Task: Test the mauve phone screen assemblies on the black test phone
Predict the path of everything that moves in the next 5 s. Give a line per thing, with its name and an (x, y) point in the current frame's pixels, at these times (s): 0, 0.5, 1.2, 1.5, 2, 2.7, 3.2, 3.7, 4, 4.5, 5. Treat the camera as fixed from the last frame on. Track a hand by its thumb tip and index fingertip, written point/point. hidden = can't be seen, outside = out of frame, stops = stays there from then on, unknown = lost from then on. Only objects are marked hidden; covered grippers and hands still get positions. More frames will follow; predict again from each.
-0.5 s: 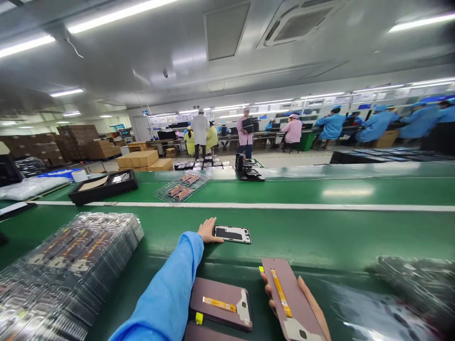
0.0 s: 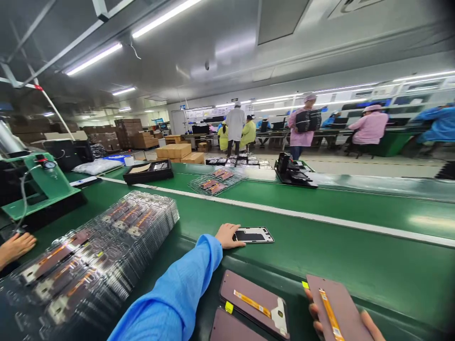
black test phone frame: (253, 235) (231, 223) (223, 298) (228, 331) (232, 327) (230, 306) stops
mauve phone screen assembly: (343, 323) (340, 321) (341, 330) (332, 331) (262, 315) (255, 332) (252, 330) stops
left hand: (246, 244)/(242, 228) (228, 219)/(223, 210) (195, 265)/(213, 247) (200, 298)/(228, 269) (215, 312)/(234, 272) outside/(243, 281) outside/(242, 281) outside/(243, 281) outside/(243, 281) outside/(243, 283) outside/(244, 284)

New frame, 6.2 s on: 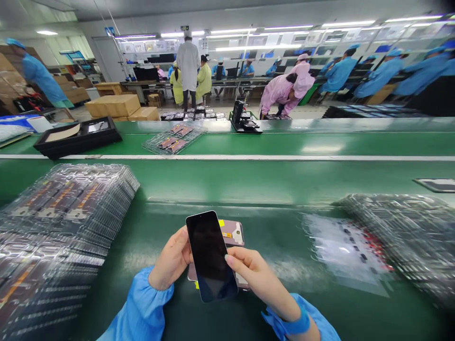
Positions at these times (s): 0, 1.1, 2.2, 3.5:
black test phone frame: (211, 258) (212, 250) (217, 223) (199, 235)
mauve phone screen assembly: (211, 256) (212, 249) (217, 223) (199, 235)
left hand: (192, 227)/(207, 225) (200, 233)/(207, 238) (214, 248)/(206, 265) (188, 217)/(187, 211)
right hand: (225, 256)/(223, 270) (225, 251)/(224, 267) (237, 241)/(232, 258) (235, 234)/(221, 242)

